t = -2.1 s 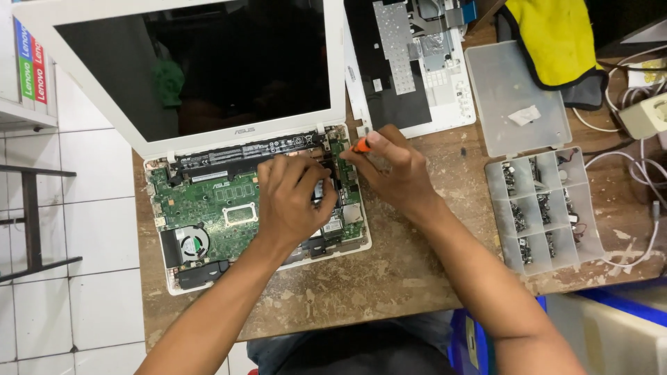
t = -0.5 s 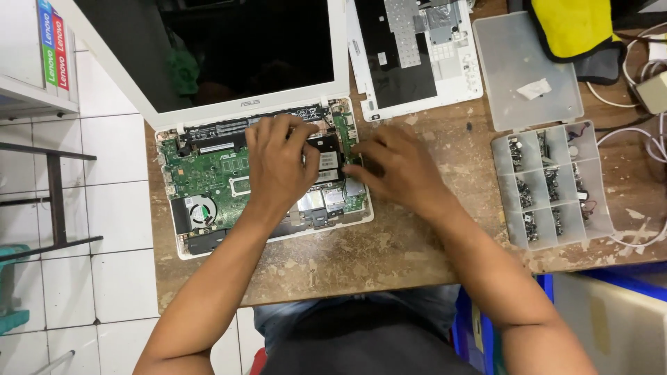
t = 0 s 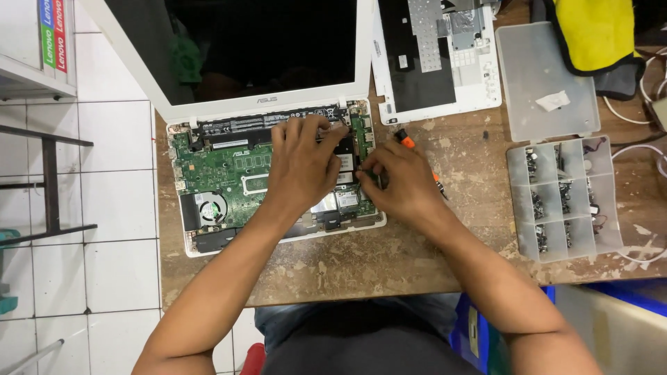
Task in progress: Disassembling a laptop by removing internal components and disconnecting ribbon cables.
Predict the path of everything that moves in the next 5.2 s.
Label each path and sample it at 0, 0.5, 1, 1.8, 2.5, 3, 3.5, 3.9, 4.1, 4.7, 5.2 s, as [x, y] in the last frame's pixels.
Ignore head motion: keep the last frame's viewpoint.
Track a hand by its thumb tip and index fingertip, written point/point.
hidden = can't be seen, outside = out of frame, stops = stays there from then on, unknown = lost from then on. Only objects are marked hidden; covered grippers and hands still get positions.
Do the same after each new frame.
thin black wire: [355, 169] [355, 158] [355, 155] [355, 151] [354, 155] [356, 153] [357, 155] [356, 155] [357, 155] [359, 162] [360, 175]
left hand: [329, 154]/[342, 134] [330, 154]/[344, 134] [326, 152]/[339, 128] [330, 154]/[345, 133] [329, 155]/[347, 136] [337, 149]/[352, 137] [339, 149]/[350, 145] [339, 153]/[350, 145] [341, 153]/[350, 145] [341, 157]/[350, 145] [338, 173]/[348, 166]
right hand: [361, 179]/[366, 172] [359, 154]/[362, 137] [351, 140]/[353, 138] [366, 147]/[364, 142] [361, 153]/[359, 149] [368, 151]/[363, 147] [367, 151]/[362, 145] [365, 149]/[360, 146] [367, 147]/[361, 141] [367, 161]/[369, 159] [366, 184]/[369, 182]

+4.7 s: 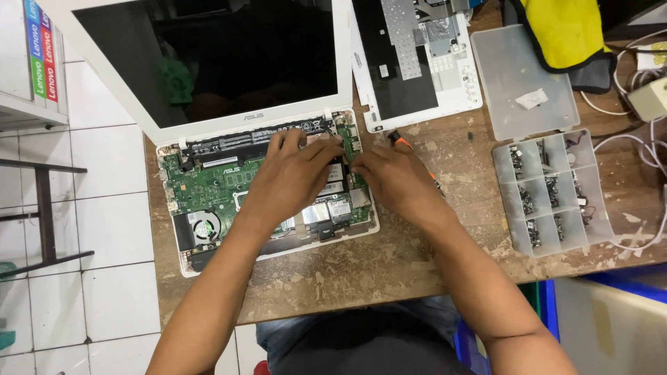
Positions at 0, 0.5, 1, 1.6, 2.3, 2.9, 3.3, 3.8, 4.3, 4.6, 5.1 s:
thin black wire: [348, 170] [350, 183] [350, 186] [349, 185] [351, 191] [347, 194] [346, 191] [348, 196] stops
left hand: [330, 166]/[338, 155] [328, 183]/[338, 175] [329, 186]/[337, 181] [329, 190]/[338, 183] [331, 192]/[341, 182] [332, 191]/[340, 172] [331, 195]/[338, 177] [336, 192]/[344, 158] [337, 192]/[340, 164] [340, 198]/[335, 194] [344, 202]/[339, 196]
right hand: [356, 169]/[358, 167] [357, 192]/[359, 189] [355, 190]/[356, 187] [357, 189]/[359, 187] [357, 194]/[361, 191] [353, 213]/[355, 209] [353, 203]/[344, 199] [355, 213]/[348, 207] [358, 209]/[356, 209] [358, 203]/[360, 207] [358, 198]/[356, 204]

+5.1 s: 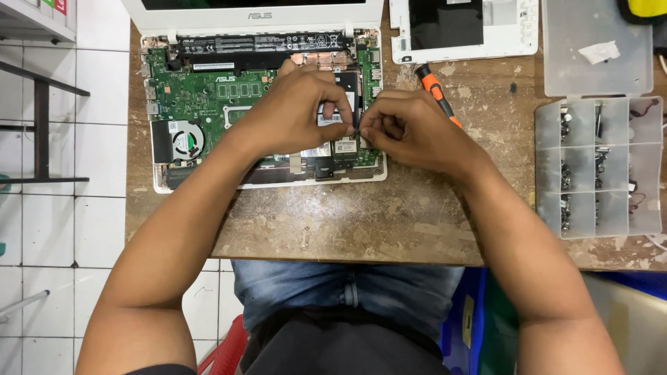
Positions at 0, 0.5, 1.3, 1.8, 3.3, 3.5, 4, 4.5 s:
right hand: [367, 133]/[364, 137] [367, 134]/[364, 139] [357, 141]/[357, 139] [359, 137]/[358, 138] [372, 137]/[368, 132] [375, 128]/[368, 122] [371, 134]/[368, 119] [375, 132]/[371, 126]

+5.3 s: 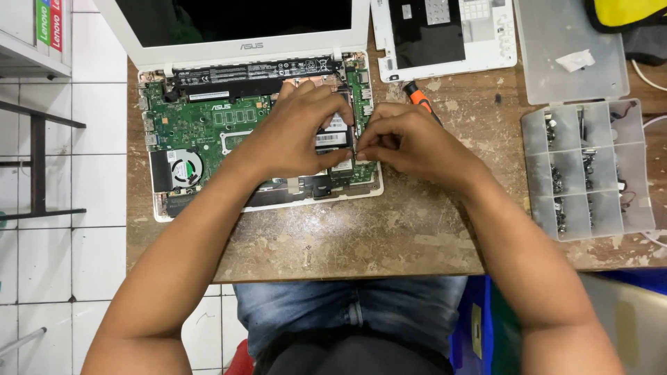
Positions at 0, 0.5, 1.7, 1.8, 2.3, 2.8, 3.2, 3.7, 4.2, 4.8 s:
orange and black screwdriver: [423, 104] [423, 104] [423, 104] [423, 104] [425, 109] [427, 113] [405, 112] [431, 72] [432, 48] [422, 49]
left hand: [348, 158]/[343, 129] [346, 158]/[346, 132] [341, 150]/[344, 131] [343, 150]/[342, 129] [347, 158]/[346, 128] [351, 138]/[348, 129] [351, 130]/[346, 124] [337, 120]/[348, 109] [343, 121]/[360, 106] [330, 116]/[352, 86]
right hand: [362, 158]/[361, 151] [372, 141]/[367, 138] [364, 159]/[366, 154] [367, 153]/[368, 149] [383, 125]/[387, 123] [422, 134]/[438, 121] [394, 127]/[399, 61] [412, 81]/[457, 24] [417, 76]/[468, 25] [416, 88]/[456, 53]

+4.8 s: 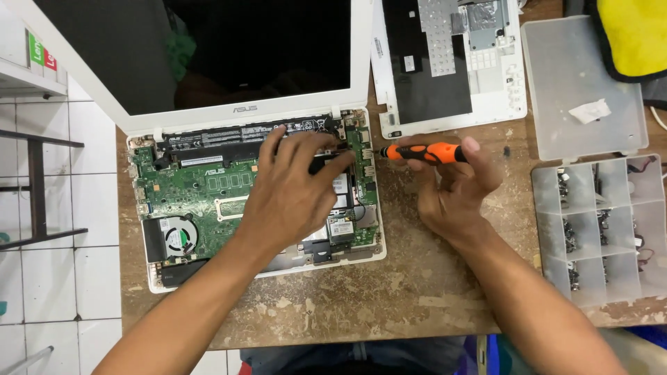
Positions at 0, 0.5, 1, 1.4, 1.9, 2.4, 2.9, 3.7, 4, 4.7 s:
orange and black screwdriver: [425, 152] [414, 159] [402, 207] [365, 272] [358, 245] [387, 236] [337, 270] stops
white flat ribbon cable: [317, 233] [317, 233] [317, 233] [317, 233] [299, 230] [309, 231] [296, 230] [297, 227] [299, 227] [291, 230]
left hand: [328, 182]/[351, 154] [323, 178]/[333, 145] [304, 177]/[318, 155] [296, 249]/[269, 241] [257, 252]/[252, 240] [273, 245]/[278, 239] [249, 245]/[273, 243] [249, 246]/[266, 247] [241, 250]/[263, 254] [239, 243]/[235, 245]
right hand: [419, 159]/[463, 151] [416, 167]/[457, 142] [408, 179]/[455, 166] [377, 223]/[411, 214] [370, 212]/[393, 159] [392, 209]/[385, 169] [297, 256]/[283, 245] [310, 251]/[292, 248] [313, 251]/[296, 249] [299, 252]/[289, 247]

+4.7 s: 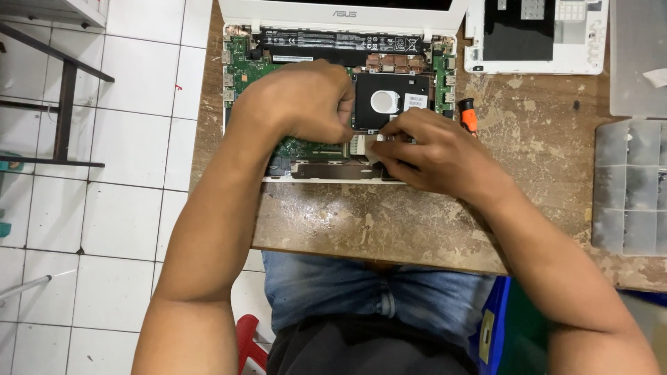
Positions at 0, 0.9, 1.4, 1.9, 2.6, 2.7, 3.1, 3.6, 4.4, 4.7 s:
left hand: [333, 131]/[329, 132] [345, 146]/[335, 139] [339, 143]/[327, 133] [317, 126]/[324, 137] [339, 139]/[336, 143] stops
right hand: [379, 158]/[373, 148] [381, 154]/[370, 152] [378, 154]/[370, 149] [374, 158]/[372, 146] [380, 155]/[376, 154] [388, 152]/[380, 153] [388, 150]/[381, 155] [382, 148]/[378, 153] [388, 149]/[360, 153] [387, 148]/[357, 153]

